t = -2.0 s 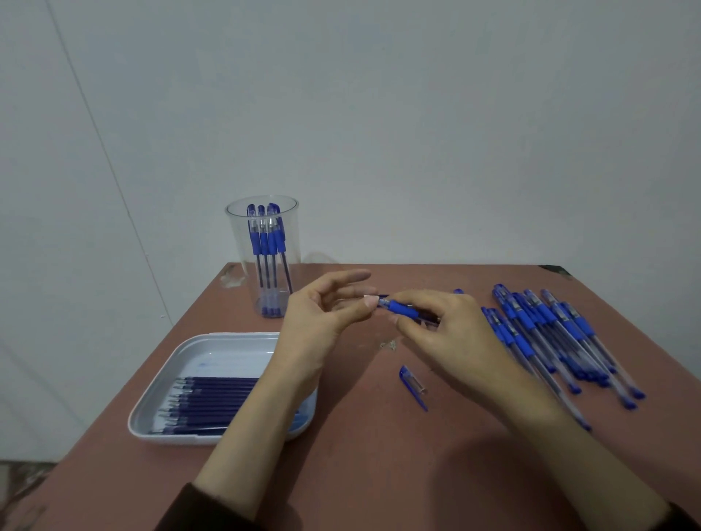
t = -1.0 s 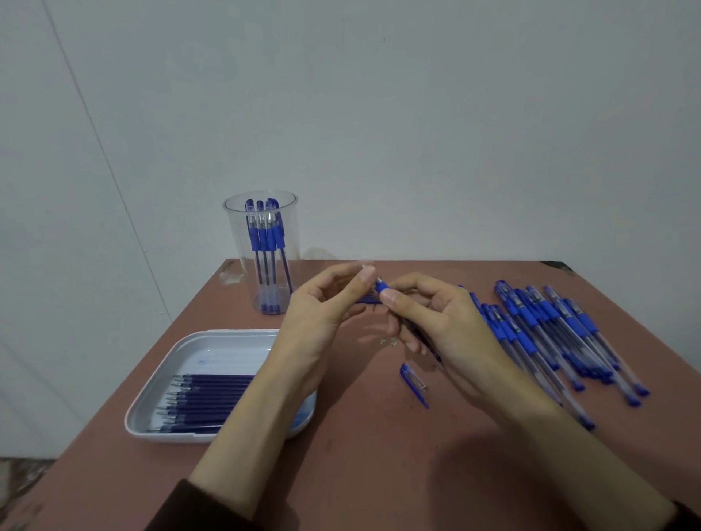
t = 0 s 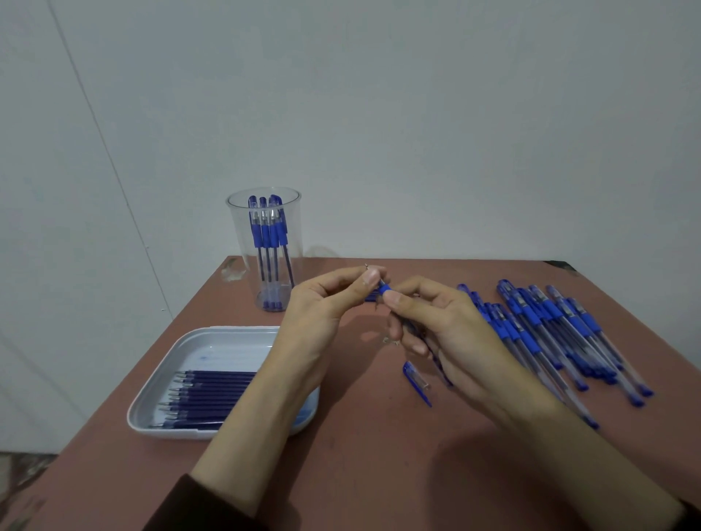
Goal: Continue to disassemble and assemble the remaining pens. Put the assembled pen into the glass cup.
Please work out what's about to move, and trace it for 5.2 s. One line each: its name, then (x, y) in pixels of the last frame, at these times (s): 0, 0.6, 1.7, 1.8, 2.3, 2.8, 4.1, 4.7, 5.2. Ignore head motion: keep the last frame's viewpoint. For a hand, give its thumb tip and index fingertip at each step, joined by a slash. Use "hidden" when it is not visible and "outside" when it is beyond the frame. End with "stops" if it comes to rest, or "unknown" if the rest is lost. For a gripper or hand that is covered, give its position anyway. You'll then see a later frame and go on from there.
blue gel pen: (413, 324) (452, 304) (427, 308) (426, 307) (411, 312) (303, 113) (276, 247) hidden hidden
blue pen cap: (416, 381) (416, 381) (371, 308) (372, 307) (361, 298) (313, 47) hidden hidden hidden
metal pen tip cone: (372, 275) (423, 249) hidden hidden hidden hidden hidden hidden hidden
left hand: (377, 276)/(386, 272) (421, 364)/(432, 344) (385, 312)/(388, 299) (385, 310)/(389, 299) (377, 304)/(384, 283) (282, 210)/(207, 167) (285, 222)/(215, 173) (399, 298)/(402, 264) (407, 299)/(415, 275)
right hand: (381, 297)/(379, 305) (429, 269)/(425, 280) (401, 311)/(389, 299) (400, 309)/(394, 304) (388, 310)/(375, 306) (304, 104)/(308, 94) (270, 181)/(272, 180) (488, 299)/(489, 299) (495, 301)/(503, 308)

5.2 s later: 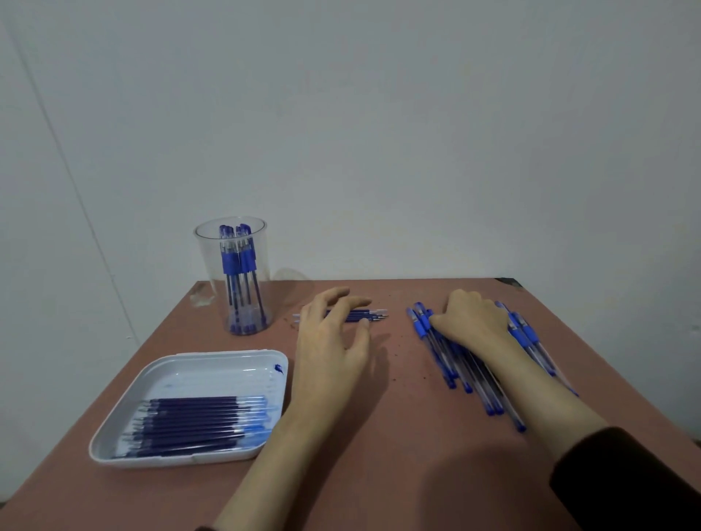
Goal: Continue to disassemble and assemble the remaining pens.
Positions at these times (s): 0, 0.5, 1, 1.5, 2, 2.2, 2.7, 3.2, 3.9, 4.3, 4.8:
blue gel pen: hidden (471, 338) (394, 308) (424, 329) (411, 322) (385, 334) (377, 331) (378, 329) (397, 330) (409, 323) (392, 328)
blue pen cap: hidden hidden (352, 292) (352, 317) (374, 391) stops
metal pen tip cone: hidden hidden hidden (384, 287) (365, 283) (357, 281) (343, 290) (340, 295) (314, 283) (349, 353) (337, 347)
blue ink refill: hidden hidden hidden hidden hidden hidden hidden hidden (354, 297) (370, 292) (350, 302)
left hand: (363, 321)/(371, 298) (375, 329)/(382, 303) (346, 289)/(355, 284) (345, 307)/(347, 307) (371, 341)/(372, 337) (351, 289)/(370, 290) (345, 290)/(356, 287) (340, 278)/(344, 281) (323, 283)/(320, 273) (358, 358)/(364, 349) (357, 302)/(363, 296)
right hand: (448, 318)/(454, 324) (430, 297)/(450, 306) (358, 294)/(346, 289) (395, 306)/(383, 295) (378, 302)/(369, 298) (366, 303)/(343, 311) (355, 298)/(343, 324) (346, 311)/(338, 300) (361, 309)/(357, 309) (374, 300)/(372, 299) (356, 312)/(350, 309)

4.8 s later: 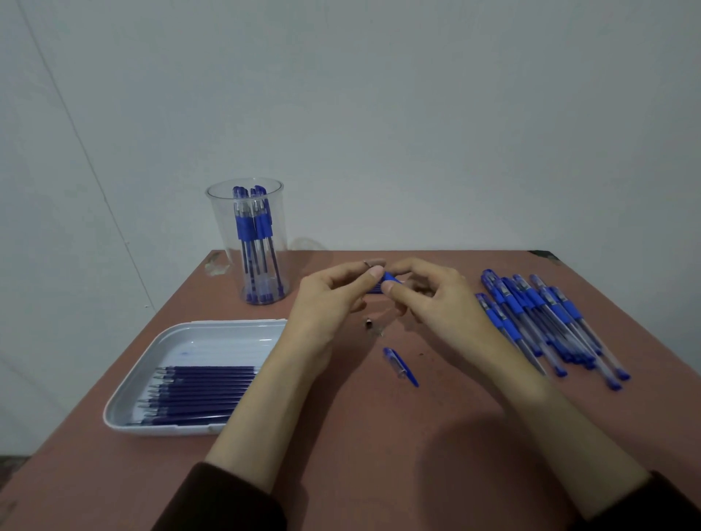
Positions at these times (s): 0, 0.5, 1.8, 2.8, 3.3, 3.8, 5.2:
blue gel pen: (422, 298) (420, 303) (447, 296) (435, 302) (399, 322) (400, 322) (430, 293)
blue ink refill: (375, 269) (357, 264) (365, 276) (362, 278) hidden hidden hidden
blue ink refill: hidden hidden hidden hidden hidden (215, 373) (336, 291)
left hand: (383, 270)/(389, 263) (366, 272)/(351, 245) (359, 273)/(373, 273) (347, 271)/(363, 263) (250, 362)/(259, 357) (244, 364)/(248, 362) (328, 290)/(363, 274)
right hand: (381, 280)/(375, 277) (380, 286)/(374, 281) (405, 280)/(401, 280) (397, 287)/(397, 287) (360, 317)/(358, 315) (361, 318)/(357, 315) (397, 293)/(383, 282)

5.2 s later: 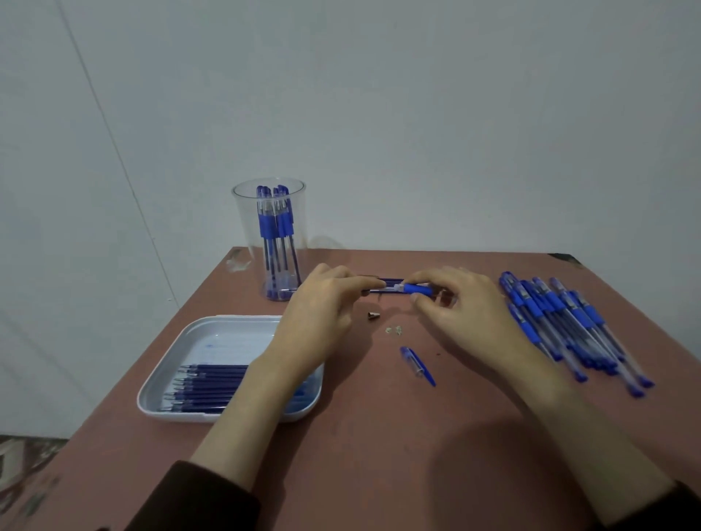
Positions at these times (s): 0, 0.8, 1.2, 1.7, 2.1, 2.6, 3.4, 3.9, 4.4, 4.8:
blue gel pen: (449, 294) (446, 300) (449, 300) (447, 305) (452, 302) (446, 304) (438, 293) (443, 287) (435, 293) (428, 299)
metal pen tip cone: (373, 315) (373, 315) (373, 315) (373, 315) (373, 315) (373, 315) (373, 315) (371, 285) (367, 247) (375, 245)
blue ink refill: (356, 290) (353, 295) (355, 295) (355, 300) (355, 295) (355, 297) (395, 204) (440, 275) (429, 284) (421, 290)
left hand: (348, 289)/(382, 273) (347, 292)/(380, 279) (349, 290)/(381, 279) (348, 293)/(382, 283) (346, 293)/(378, 282) (349, 291)/(381, 281) (357, 251)/(381, 223) (372, 308)/(383, 308) (376, 254)/(378, 238) (382, 254)/(381, 234)
right hand: (416, 293)/(403, 282) (406, 298)/(394, 288) (414, 299)/(401, 288) (409, 303)/(398, 293) (419, 300)/(405, 290) (410, 303)/(398, 294) (422, 266)/(410, 256) (433, 256)/(420, 248) (415, 270)/(405, 260) (405, 281)/(391, 273)

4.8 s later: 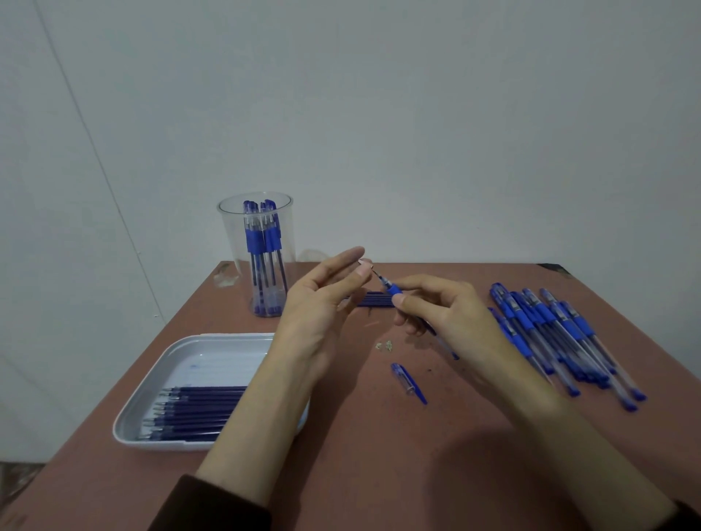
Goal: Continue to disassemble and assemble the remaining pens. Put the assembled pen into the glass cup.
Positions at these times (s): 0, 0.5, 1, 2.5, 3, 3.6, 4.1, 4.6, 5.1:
blue gel pen: (417, 314) (419, 319) (418, 318) (409, 308) (446, 293) (430, 294) (420, 306) (387, 317) (272, 152)
blue pen cap: (407, 381) (407, 381) (407, 381) (407, 381) (407, 379) (357, 289) (366, 303) (348, 275) (282, 106)
metal pen tip cone: (363, 261) (384, 271) (387, 271) (376, 255) (426, 239) (379, 288) hidden hidden hidden
left hand: (370, 270)/(368, 249) (384, 274)/(381, 248) (389, 267)/(405, 268) (370, 256)/(392, 269) (407, 387)/(422, 373) (363, 298)/(361, 281) (381, 309)/(381, 289) (359, 285)/(358, 250) (279, 245)/(210, 200)
right hand: (393, 296)/(379, 289) (399, 289)/(381, 299) (397, 288)/(382, 302) (383, 296)/(386, 300) (424, 274)/(426, 281) (410, 295)/(401, 286) (404, 307)/(392, 299) (366, 307)/(358, 300) (266, 154)/(271, 143)

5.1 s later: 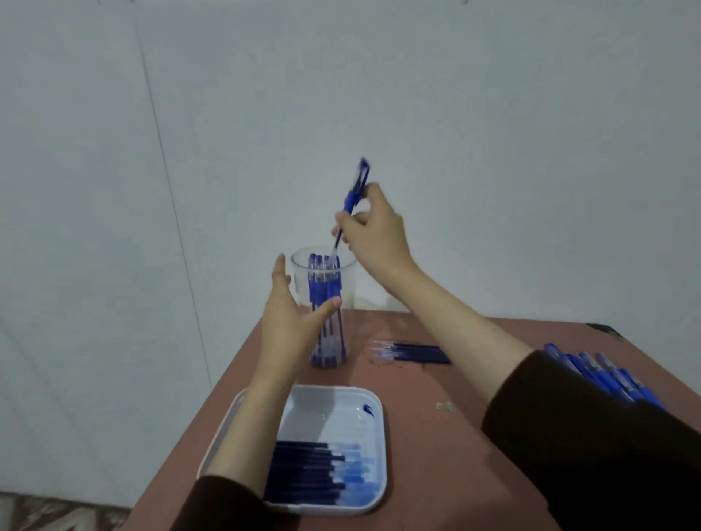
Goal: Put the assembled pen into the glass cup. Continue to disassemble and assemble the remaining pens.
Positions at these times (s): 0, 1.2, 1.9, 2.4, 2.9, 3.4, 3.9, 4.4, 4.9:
blue gel pen: hidden hidden (569, 393) (535, 357) (488, 370) (523, 369) (499, 383) (479, 375) (482, 368)
blue pen cap: hidden hidden hidden (511, 310) (444, 357) (476, 403) (482, 444) stops
metal pen tip cone: hidden hidden hidden hidden hidden (478, 326) (462, 325) (444, 331) (444, 330)
left hand: (345, 297)/(282, 251) (349, 292)/(327, 246) (468, 368)/(478, 355) (458, 346)/(461, 321) (438, 348)/(445, 335) (463, 396)/(467, 390) (459, 334)/(473, 329) (454, 332)/(454, 333) (449, 336)/(436, 308)
right hand: (341, 214)/(348, 206) (379, 268)/(367, 257) (520, 347)/(542, 358) (500, 313)/(509, 317) (447, 354)/(436, 342) (498, 344)/(482, 331) (471, 337)/(455, 361) (447, 345)/(429, 357) (454, 347)/(434, 347)

